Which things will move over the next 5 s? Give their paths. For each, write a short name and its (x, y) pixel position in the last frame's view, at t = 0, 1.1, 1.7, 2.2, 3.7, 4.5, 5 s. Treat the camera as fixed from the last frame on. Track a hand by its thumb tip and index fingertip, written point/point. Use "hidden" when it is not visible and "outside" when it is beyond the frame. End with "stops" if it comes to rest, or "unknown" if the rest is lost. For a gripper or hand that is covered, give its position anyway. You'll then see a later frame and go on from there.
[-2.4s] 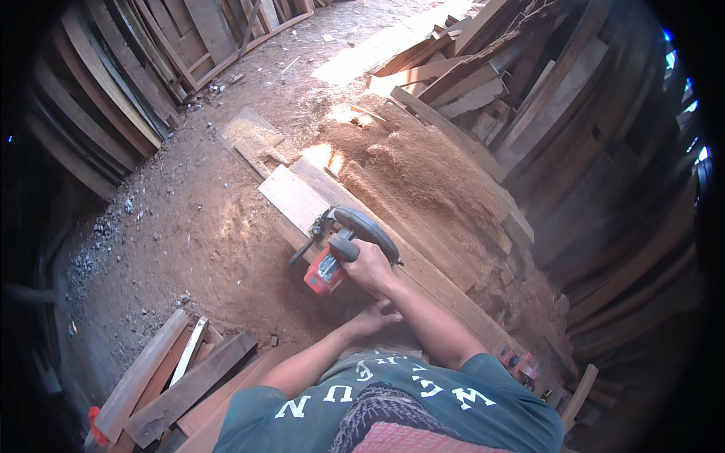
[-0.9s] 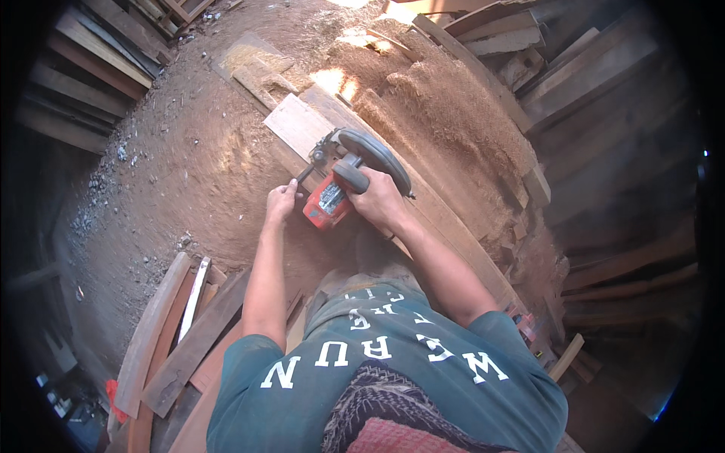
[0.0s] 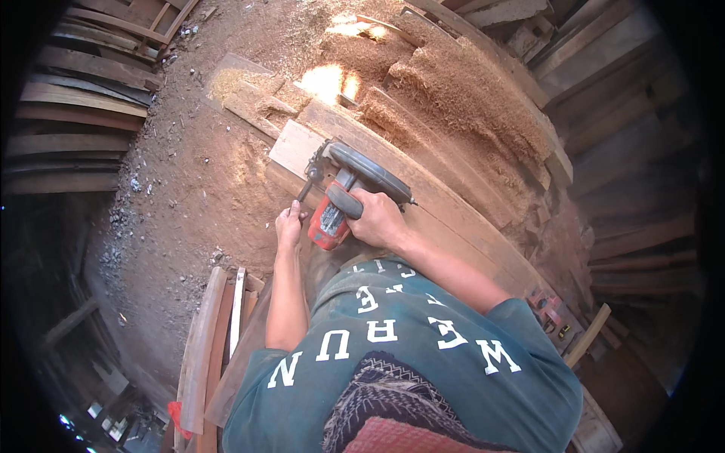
red and grey circular saw: (346, 193) (319, 176) (302, 170) (294, 161) (422, 247) (507, 297) (492, 282)
left hand: (295, 199)/(302, 211) (272, 185)/(278, 194) (259, 178)/(265, 187) (252, 173)/(257, 183) (351, 257)/(360, 265) (455, 294)/(455, 302) (440, 281)/(440, 289)
right hand: (349, 217)/(348, 202) (319, 195)/(318, 183) (305, 189)/(304, 178) (292, 181)/(292, 169) (439, 293)/(434, 277) (518, 321)/(520, 313) (508, 306)/(509, 297)

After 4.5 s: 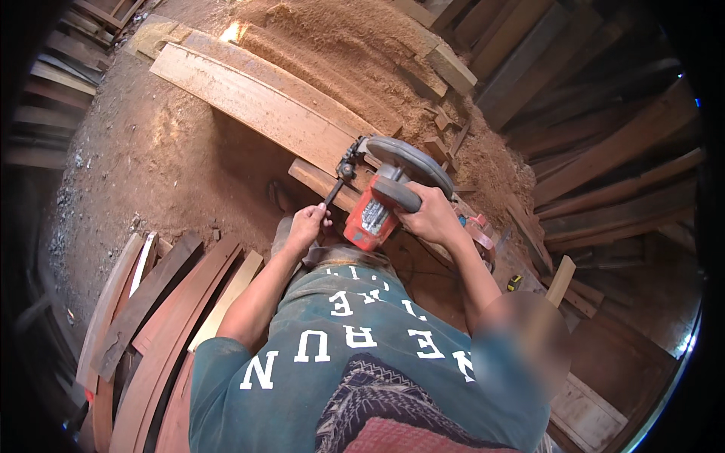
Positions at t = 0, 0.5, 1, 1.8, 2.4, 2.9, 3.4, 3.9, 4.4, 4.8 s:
red and grey circular saw: (385, 193) (362, 175) (328, 151) (283, 122) (254, 103) (230, 96) (205, 89) (185, 81) (170, 75) (149, 66)
left hand: (323, 204)/(329, 217) (302, 187)/(308, 202) (273, 167)/(280, 178) (234, 143)/(242, 153) (212, 127)/(220, 136) (193, 120)/(201, 129) (172, 115)/(180, 122) (158, 108)/(164, 115) (147, 101)/(155, 105) (129, 92)/(135, 96)
right hand: (397, 210)/(398, 198) (380, 193)/(379, 181) (340, 165)/(338, 156) (286, 131)/(283, 121) (250, 106)/(248, 99) (222, 94)/(222, 87) (193, 85)/(194, 79) (171, 77)/(172, 71) (154, 71)/(155, 64) (136, 64)/(139, 58)

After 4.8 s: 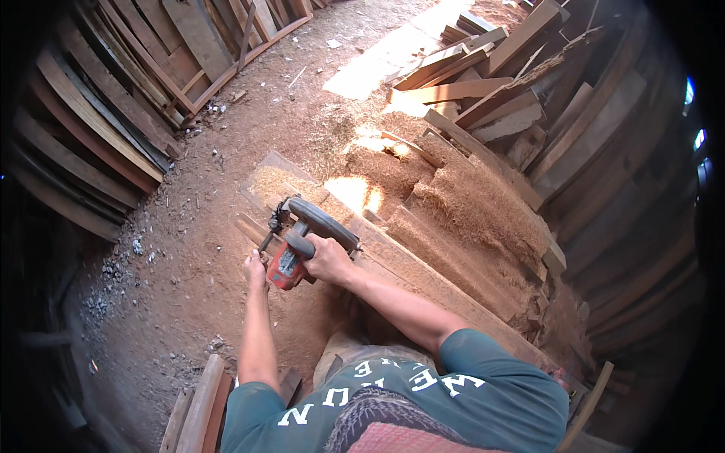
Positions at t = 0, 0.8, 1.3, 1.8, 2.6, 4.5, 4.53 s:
red and grey circular saw: (297, 240) (534, 333) (558, 368) (558, 367) (557, 371) (560, 388) (560, 388)
thick wooden plank: (379, 277) (424, 312) (443, 317) (426, 323) (432, 298) (470, 324) (469, 324)
left hand: (253, 248)/(262, 254) (412, 321)/(407, 321) (420, 311)/(415, 303) (395, 304)/(390, 294) (406, 322)/(396, 297) (447, 331)/(483, 313) (447, 331)/(482, 314)
right hand: (305, 258)/(304, 247) (532, 345)/(534, 334) (558, 376)/(560, 371) (558, 375)/(561, 368) (559, 380)/(563, 368) (557, 397)/(561, 391) (557, 398)/(562, 391)

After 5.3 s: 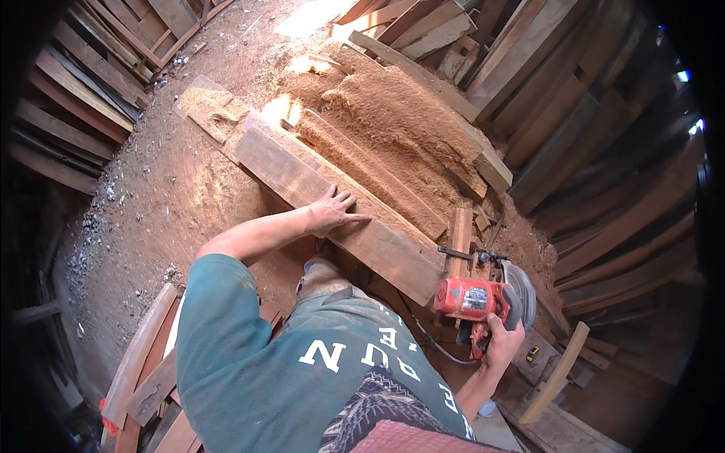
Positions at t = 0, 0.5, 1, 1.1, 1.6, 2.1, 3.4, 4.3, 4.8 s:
red and grey circular saw: (485, 296) (458, 265) (476, 288) (483, 302) (441, 310) (430, 293) (406, 271) (390, 257) (377, 249)
thick wooden plank: (340, 213) (314, 217) (309, 206) (301, 188) stops
left hand: (325, 234)/(369, 217) (296, 220)/(331, 201) (325, 244)/(320, 215) (332, 256)/(318, 240) (372, 314)/(373, 318) (373, 301)/(375, 305) (350, 283)/(352, 288) (333, 268)/(338, 274) (321, 260)/(326, 266)
right hand: (493, 312)/(500, 304) (471, 285)/(484, 267) (482, 307)/(488, 296) (488, 324)/(492, 310) (458, 336)/(457, 320) (447, 314)/(446, 300) (429, 296)/(425, 284) (408, 279)/(406, 268) (393, 269)/(391, 258)

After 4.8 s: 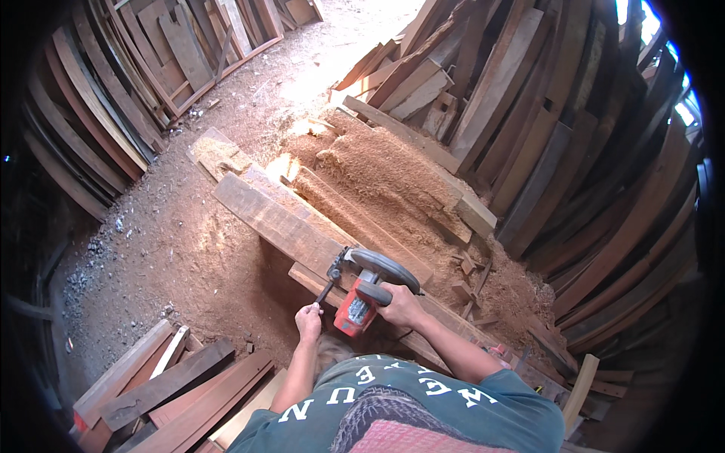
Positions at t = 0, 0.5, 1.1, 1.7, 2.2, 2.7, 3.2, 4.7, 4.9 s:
red and grey circular saw: (364, 290) (353, 282) (341, 274) (331, 266) (321, 260) (311, 254) (296, 250) (268, 233) (265, 231)
left hand: (315, 302)/(319, 307) (305, 295)/(310, 300) (295, 289)/(300, 294) (286, 281)/(291, 286) (279, 273)/(284, 278) (269, 268)/(274, 273) (257, 265)/(263, 269) (232, 250)/(238, 254) (230, 248)/(236, 252)
right hand: (375, 305)/(373, 295) (363, 296)/(362, 288) (349, 287)/(349, 279) (337, 278)/(337, 271) (324, 268)/(325, 260) (313, 263)/(313, 255) (299, 260)/(299, 250) (265, 234)/(264, 226) (261, 232)/(260, 224)

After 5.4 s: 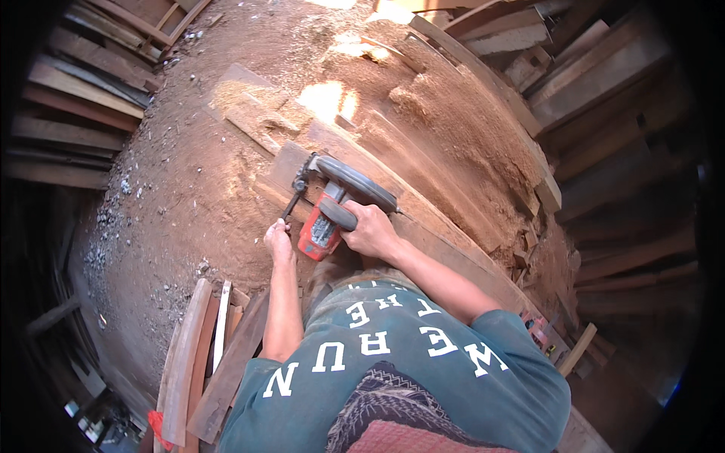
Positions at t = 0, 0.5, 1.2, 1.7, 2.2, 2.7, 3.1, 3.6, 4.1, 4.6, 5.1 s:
red and grey circular saw: (332, 204) (313, 200) (292, 188) (276, 175) (262, 207) (260, 262) (234, 235) (239, 155) (264, 184) (249, 191) (249, 191)
left hand: (279, 218)/(286, 221) (263, 212)/(268, 214) (245, 201)/(251, 204) (233, 189)/(239, 194) (230, 230)/(239, 218) (259, 288)/(266, 282) (285, 287)/(281, 292) (274, 296)/(266, 295) (276, 299)/(267, 298) (283, 296)/(273, 295) (299, 289)/(290, 286)
right hand: (343, 230)/(339, 214) (323, 223)/(321, 209) (296, 207)/(297, 195) (277, 193)/(281, 182) (270, 266)/(271, 248) (270, 297)/(262, 286) (233, 230)/(233, 221) (240, 181)/(233, 173) (282, 210)/(279, 205) (274, 219)/(272, 217) (292, 278)/(284, 271)

